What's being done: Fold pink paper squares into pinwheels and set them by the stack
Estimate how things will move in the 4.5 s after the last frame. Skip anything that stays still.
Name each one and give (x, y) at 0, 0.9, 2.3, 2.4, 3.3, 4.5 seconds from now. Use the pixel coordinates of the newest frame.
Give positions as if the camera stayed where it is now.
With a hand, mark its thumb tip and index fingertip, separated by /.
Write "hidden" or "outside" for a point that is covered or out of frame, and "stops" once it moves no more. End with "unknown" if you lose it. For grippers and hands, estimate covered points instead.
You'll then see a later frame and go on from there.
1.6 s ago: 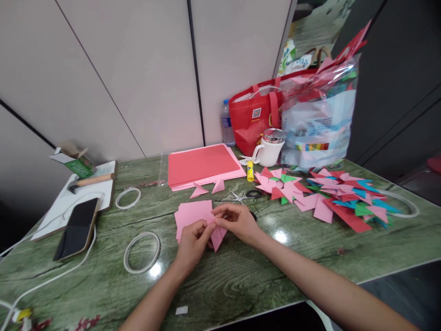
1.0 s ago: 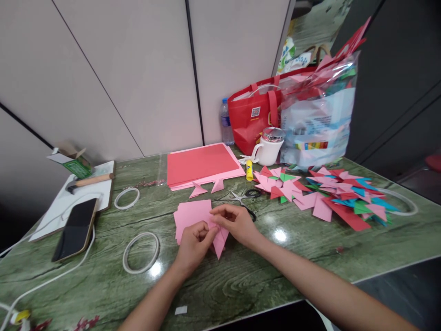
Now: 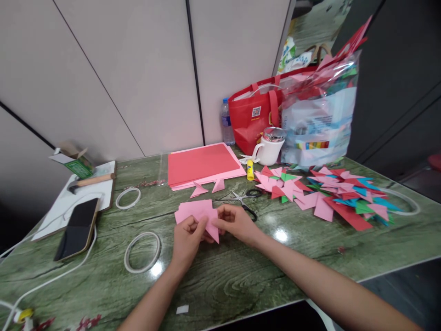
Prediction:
folded pink paper piece: (210, 225) (207, 221) (207, 218) (207, 218) (209, 223) (218, 232)
left hand: (211, 218)/(209, 228) (206, 216)/(199, 214) (209, 219)/(210, 219) (209, 219)/(208, 220) (212, 220)/(210, 225) (222, 227)/(219, 236)
right hand: (211, 224)/(216, 221) (214, 225)/(211, 212) (212, 221)/(210, 217) (212, 220)/(210, 217) (210, 225)/(210, 222) (212, 223)/(218, 225)

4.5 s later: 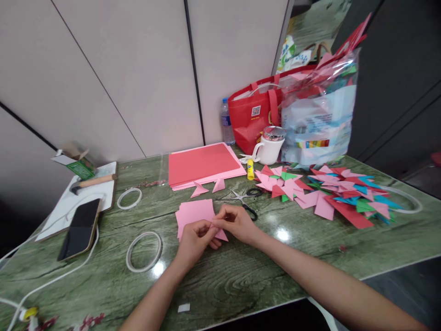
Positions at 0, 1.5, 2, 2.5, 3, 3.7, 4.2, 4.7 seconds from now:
folded pink paper piece: (218, 231) (227, 183) stops
pink paper square: (196, 213) (196, 213) (196, 213) (196, 213) (198, 209) (197, 215) (201, 216) (203, 220)
left hand: (223, 226)/(220, 235) (219, 248)/(235, 239) unknown
right hand: (212, 222)/(219, 224) (214, 225)/(205, 212) (210, 234)/(204, 224) (210, 226)/(207, 229) (220, 213)/(213, 215) (212, 225)/(211, 208) (213, 222)/(210, 211) (214, 220)/(209, 211)

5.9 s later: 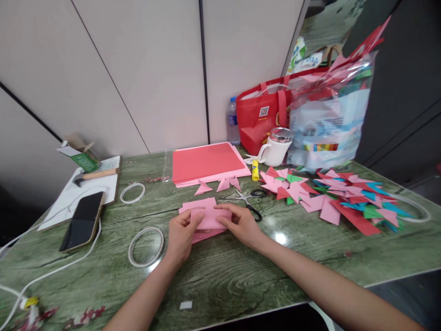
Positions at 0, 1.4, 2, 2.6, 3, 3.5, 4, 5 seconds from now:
left hand: (205, 214)/(205, 207) (203, 213)/(203, 208) (203, 213)/(204, 210) (206, 215)/(206, 210) (205, 215)/(206, 209) (206, 216)/(206, 210) (206, 216)/(203, 209) (211, 220)/(208, 217)
right hand: (219, 218)/(213, 209) (220, 212)/(221, 211) (220, 211)/(220, 211) (220, 212)/(218, 210) (221, 212)/(218, 211) (221, 212)/(218, 211) (221, 212)/(220, 211) (220, 215)/(219, 218)

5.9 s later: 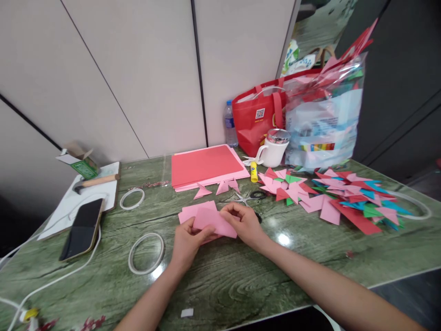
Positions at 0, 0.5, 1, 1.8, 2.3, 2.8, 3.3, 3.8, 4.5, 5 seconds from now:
pink paper square: (214, 222) (214, 220) (215, 221) (217, 222) (218, 230) (218, 225) (217, 224) (218, 222) (215, 217) (214, 217)
left hand: (216, 228)/(211, 223) (220, 229)/(224, 236) (215, 228)/(213, 226) (214, 226)/(215, 227) (214, 232)/(220, 220) (210, 226)/(217, 214) (210, 225)/(218, 215) (210, 225)/(218, 215) (205, 223)/(212, 211) (205, 222)/(211, 210)
right hand: (221, 213)/(222, 218) (221, 212)/(222, 217) (222, 212)/(224, 217) (223, 212)/(225, 216) (219, 217)/(221, 222) (223, 211)/(222, 211) (224, 208)/(223, 208) (219, 234)/(216, 205) (222, 227)/(218, 210) (220, 223)/(219, 217)

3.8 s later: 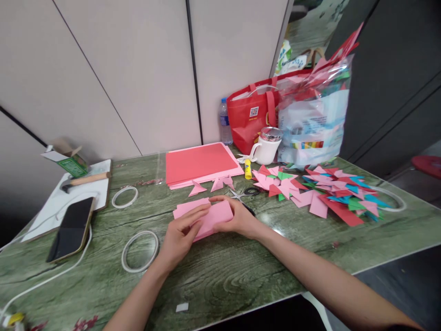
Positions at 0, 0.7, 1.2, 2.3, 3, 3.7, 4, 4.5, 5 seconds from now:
pink paper square: (212, 218) (210, 214) (209, 214) (206, 210) (204, 213) (204, 212) (211, 200) (209, 204) (202, 216)
left hand: (204, 222)/(212, 212) (200, 219)/(207, 208) (200, 219)/(206, 207) (199, 217)/(204, 205) (201, 217)/(188, 191) (204, 220)/(187, 202) (184, 208)/(168, 199) (208, 219)/(208, 217) (207, 221)/(202, 205)
right hand: (214, 230)/(210, 202) (216, 223)/(213, 207) (215, 219)/(214, 213) (219, 214)/(219, 206) (217, 214)/(211, 208) (214, 220)/(210, 209) (220, 209)/(218, 198) (224, 204)/(223, 195) (209, 231)/(208, 220)

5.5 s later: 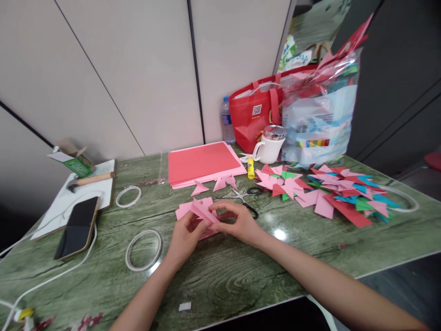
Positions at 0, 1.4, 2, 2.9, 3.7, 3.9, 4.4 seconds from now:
left hand: (210, 219)/(209, 210) (201, 217)/(202, 210) (206, 226)/(204, 201) (208, 222)/(209, 215) (209, 223)/(211, 214) (209, 223)/(211, 214) (209, 223)/(211, 218)
right hand: (212, 229)/(209, 211) (219, 225)/(215, 213) (218, 213)/(221, 201) (217, 216)/(214, 208) (216, 217)/(215, 213) (216, 217)/(215, 213) (216, 218)/(216, 208)

